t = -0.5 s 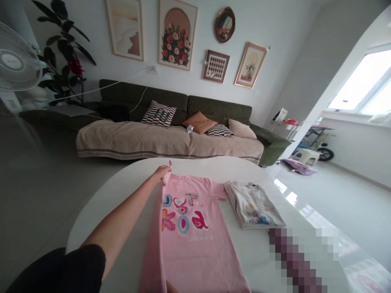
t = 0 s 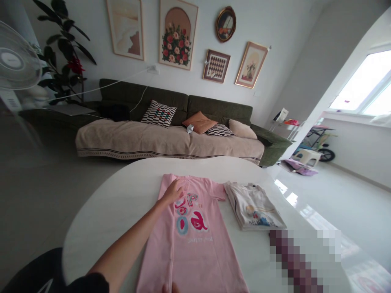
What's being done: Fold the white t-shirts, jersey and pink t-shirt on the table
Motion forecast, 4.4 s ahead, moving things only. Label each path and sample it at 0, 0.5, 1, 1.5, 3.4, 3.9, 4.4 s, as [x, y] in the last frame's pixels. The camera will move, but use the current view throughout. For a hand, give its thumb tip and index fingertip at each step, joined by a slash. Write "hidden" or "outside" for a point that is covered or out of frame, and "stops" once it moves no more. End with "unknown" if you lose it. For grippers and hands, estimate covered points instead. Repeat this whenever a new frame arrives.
left hand: [183, 188]/[182, 182] [165, 218]/[165, 205] [164, 218]/[166, 204] [165, 218]/[166, 204] [165, 218]/[169, 206] stops

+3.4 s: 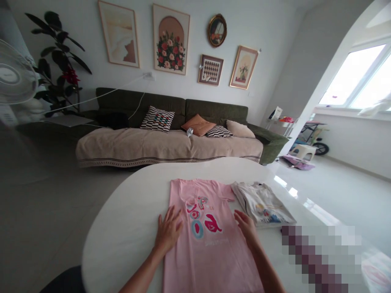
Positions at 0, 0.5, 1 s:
right hand: [234, 211]/[233, 213] [228, 188]/[229, 189] [221, 186]/[223, 187]

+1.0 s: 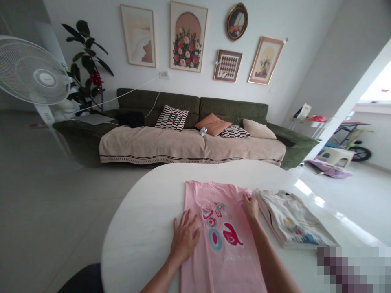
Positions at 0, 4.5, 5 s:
pink printed t-shirt: [220, 239] [211, 237] [210, 236]
left hand: [197, 230]/[199, 215] [233, 203]/[230, 191] [221, 200]/[216, 188]

